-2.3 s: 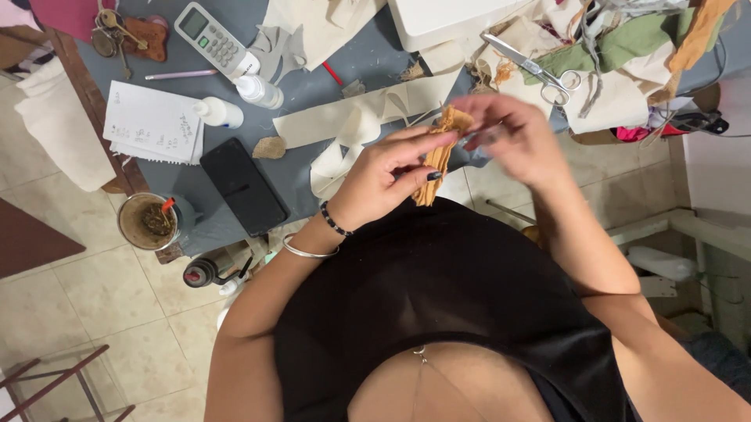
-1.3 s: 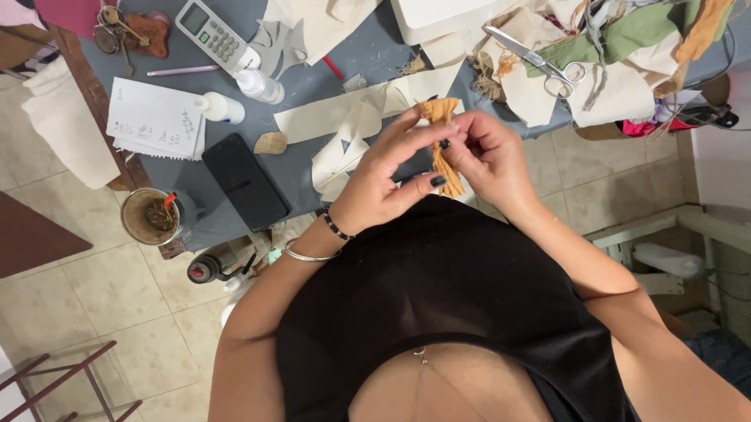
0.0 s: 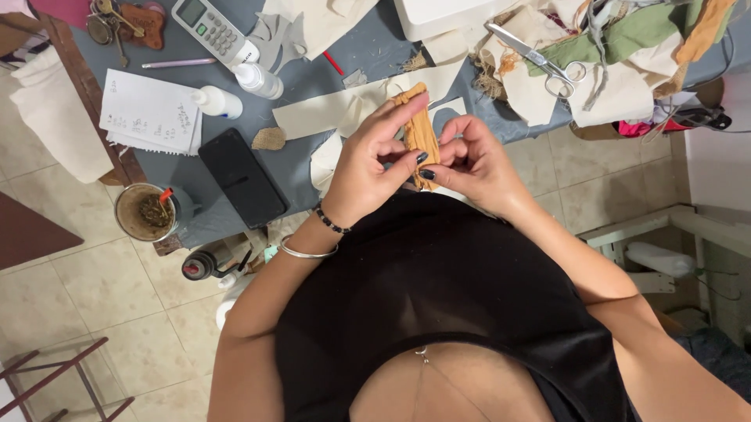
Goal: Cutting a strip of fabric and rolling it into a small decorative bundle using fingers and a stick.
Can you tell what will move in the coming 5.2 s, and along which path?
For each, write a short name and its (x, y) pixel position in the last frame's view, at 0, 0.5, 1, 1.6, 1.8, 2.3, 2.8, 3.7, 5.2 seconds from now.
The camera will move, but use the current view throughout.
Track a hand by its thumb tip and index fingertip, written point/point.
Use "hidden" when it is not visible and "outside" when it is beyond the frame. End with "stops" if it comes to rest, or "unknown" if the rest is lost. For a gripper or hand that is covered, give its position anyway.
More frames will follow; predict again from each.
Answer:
orange fabric strip: (419, 136) (434, 149) (440, 173) (442, 161) (441, 156) (435, 149) (435, 122) (502, 109) (426, 94)
thin wooden stick: (420, 113) (420, 113) (420, 113) (420, 113) (420, 113) (420, 113) hidden hidden (343, 143)
left hand: (416, 154)/(420, 94) (422, 167)/(443, 112) (419, 158)/(410, 101) (429, 160)/(411, 140) (427, 161)/(439, 151) (420, 159)/(437, 122) (409, 131)/(442, 96) (420, 108)/(418, 108) (419, 112)/(415, 118)
right hand: (422, 174)/(441, 140) (426, 156)/(432, 140) (437, 156)/(434, 160) (446, 149)/(457, 152) (475, 129)/(467, 116) (436, 153)/(444, 152) (443, 138)/(432, 103) (508, 106)/(511, 100) (444, 78)/(448, 78)

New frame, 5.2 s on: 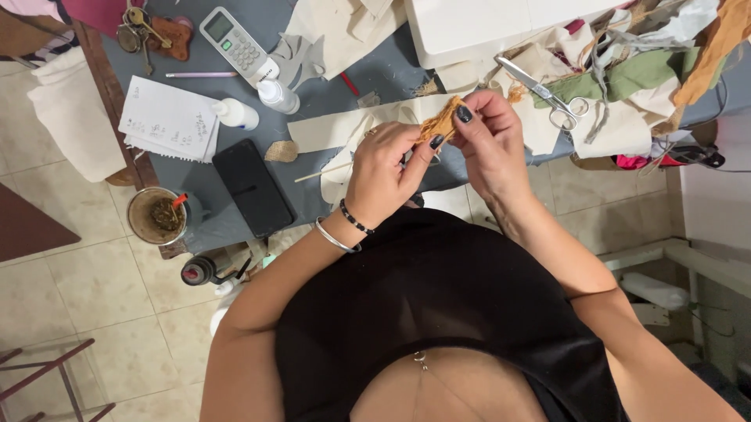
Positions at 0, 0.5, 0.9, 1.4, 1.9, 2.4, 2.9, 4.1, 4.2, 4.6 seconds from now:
orange fabric strip: (439, 123) (437, 139) (428, 133) (418, 86) (384, 106) (394, 112) (395, 120) (402, 114) (402, 113) (402, 126)
thin wooden stick: (358, 163) hidden hidden hidden (383, 165) (393, 174) (392, 179) (395, 177) (396, 176) (400, 181)
left hand: (432, 140)/(428, 144) (431, 149)/(423, 129) (425, 137)/(425, 97) (408, 103)/(406, 65) (378, 119)/(379, 113) (389, 128)/(385, 111) (388, 128)/(376, 116) (396, 128)/(392, 130) (397, 124)/(385, 125) (398, 142)/(410, 126)
right hand: (457, 110)/(460, 109) (445, 119)/(441, 113) (430, 158)/(429, 127) (423, 98)/(422, 81) (400, 101)/(397, 100) (399, 103)/(398, 99) (409, 124)/(397, 120) (403, 131)/(404, 128) (402, 133)/(404, 127) (408, 134)/(413, 147)

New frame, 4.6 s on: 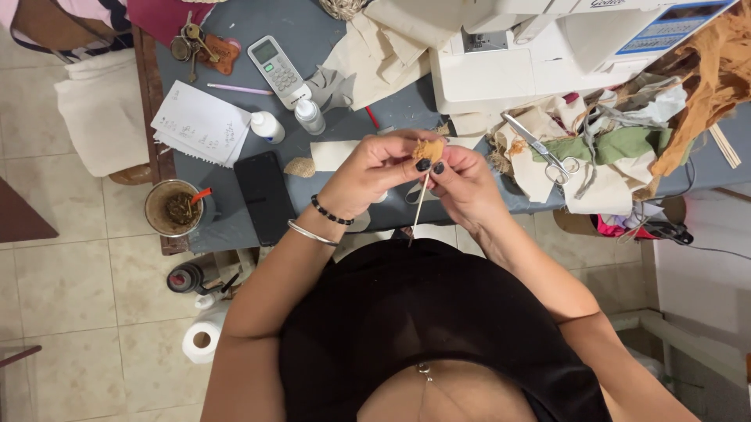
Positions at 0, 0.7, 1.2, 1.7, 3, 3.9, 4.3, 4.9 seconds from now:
orange fabric strip: (428, 151) (454, 137) (457, 170) (449, 179) (438, 196) (446, 194) (474, 196) (485, 181)
thin wooden stick: (420, 199) (433, 188) (358, 193) (354, 194) (358, 195) (414, 198) (373, 163) (363, 131)
left hand: (427, 161)/(438, 150) (446, 150)/(451, 141) (453, 176)/(455, 173) (439, 180)/(445, 180) (419, 200)/(426, 202) (429, 198)/(440, 197) (454, 190)/(463, 185) (479, 174)/(473, 166)
right hand: (430, 161)/(432, 173) (450, 150)/(449, 116) (455, 184)/(457, 168) (451, 183)/(449, 175) (440, 199)/(437, 191) (466, 195)/(452, 162) (486, 179)/(484, 179) (564, 177)/(572, 157)

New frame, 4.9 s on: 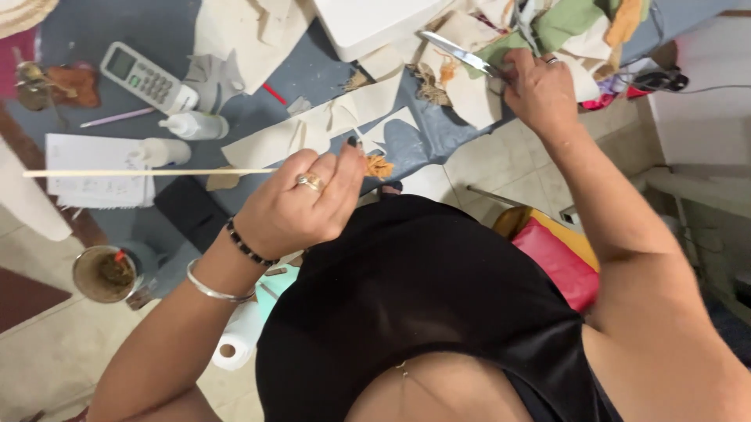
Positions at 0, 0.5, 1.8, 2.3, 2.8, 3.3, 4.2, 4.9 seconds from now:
orange fabric strip: (378, 168) (354, 149) (403, 151) (397, 156) (408, 157) (403, 154) (416, 157) (406, 149)
thin wooden stick: (199, 172) (160, 128) (238, 100) (237, 123) (255, 140) (255, 139) (255, 144) (249, 146)
silver metal scissors: (479, 63) (529, 55) (447, 147) (452, 148) (451, 145) (458, 136) (464, 131) (471, 121)
left hand: (367, 162)/(358, 154) (323, 131)/(318, 150) (375, 152)/(362, 161) (369, 157)/(358, 165) (380, 164)/(382, 169) (374, 159)/(367, 163) (390, 155)/(345, 165) (384, 151)/(347, 161)
right hand: (512, 84)/(513, 58) (521, 113)/(549, 103) (454, 217)/(472, 160) (450, 191)/(488, 151) (453, 200)/(481, 145) (466, 178)/(498, 136) (469, 176)/(501, 111) (480, 172)/(524, 118)

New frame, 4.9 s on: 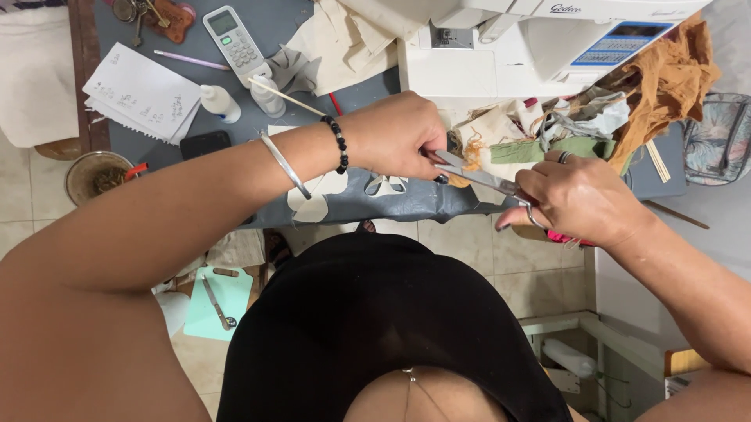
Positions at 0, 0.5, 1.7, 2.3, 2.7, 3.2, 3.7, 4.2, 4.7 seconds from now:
orange fabric strip: (459, 177) (471, 183) (429, 173) (420, 185) (414, 189) (405, 161) (398, 181) (384, 178) (389, 175)
thin wooden stick: (334, 121) (346, 127) hidden (328, 180) hidden hidden hidden (293, 216) (295, 208)
silver metal scissors: (500, 185) (499, 192) hidden (456, 159) stops
left hand: (437, 173)/(408, 166) (447, 182)/(413, 169) (414, 179)/(419, 180) (401, 182)/(418, 164) (399, 196)/(405, 186) (394, 169)/(404, 170) (383, 190)/(390, 187) (383, 191)/(383, 186) (376, 182)/(381, 180)
right hand: (498, 225)/(545, 196) (494, 228)/(541, 183) (435, 183)/(433, 162) (420, 196)/(416, 184) (410, 202)/(409, 197) (410, 169)/(407, 141) (391, 190)/(393, 173) (387, 174)/(393, 173) (412, 161)/(394, 167)

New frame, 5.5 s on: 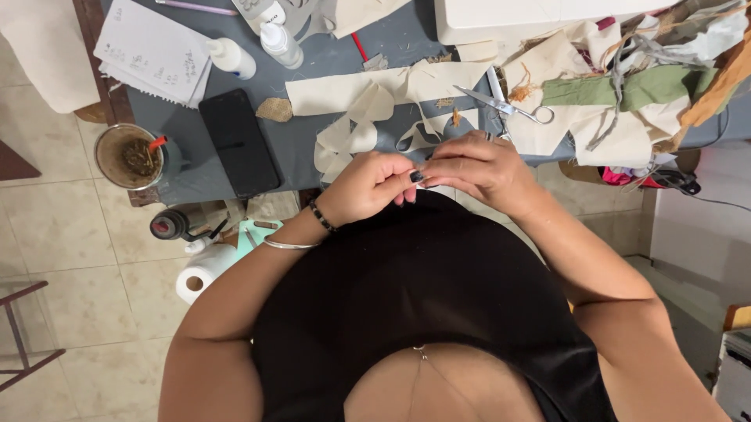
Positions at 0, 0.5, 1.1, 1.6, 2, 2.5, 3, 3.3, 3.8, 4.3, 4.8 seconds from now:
orange fabric strip: (428, 167) (430, 184) (430, 180) (433, 165) (438, 166) (438, 153) (433, 141) (431, 146) (440, 143) (415, 117) (431, 144)
thin wooden stick: (332, 189) (338, 194) (333, 183) (333, 181) (332, 178) (333, 181) (387, 154) (381, 151) (387, 155) (373, 131) (360, 115)
left hand: (414, 175)/(416, 194) (417, 181)/(418, 185) (416, 188)/(418, 182) (412, 173)/(424, 165) (413, 169)/(416, 171) (408, 162)/(413, 147) (416, 151)/(416, 143) (412, 154)/(414, 151) (403, 156)/(411, 146) (400, 112)/(397, 136) (405, 93)/(411, 98)
right hand: (425, 178)/(421, 167) (427, 190)/(434, 173) (430, 188)/(432, 184) (433, 174)/(436, 173) (439, 174)/(435, 159) (444, 165)/(452, 162) (421, 167)/(446, 123) (447, 132)/(443, 108) (499, 108)/(499, 109) (466, 136)/(462, 118) (423, 164)/(422, 158)

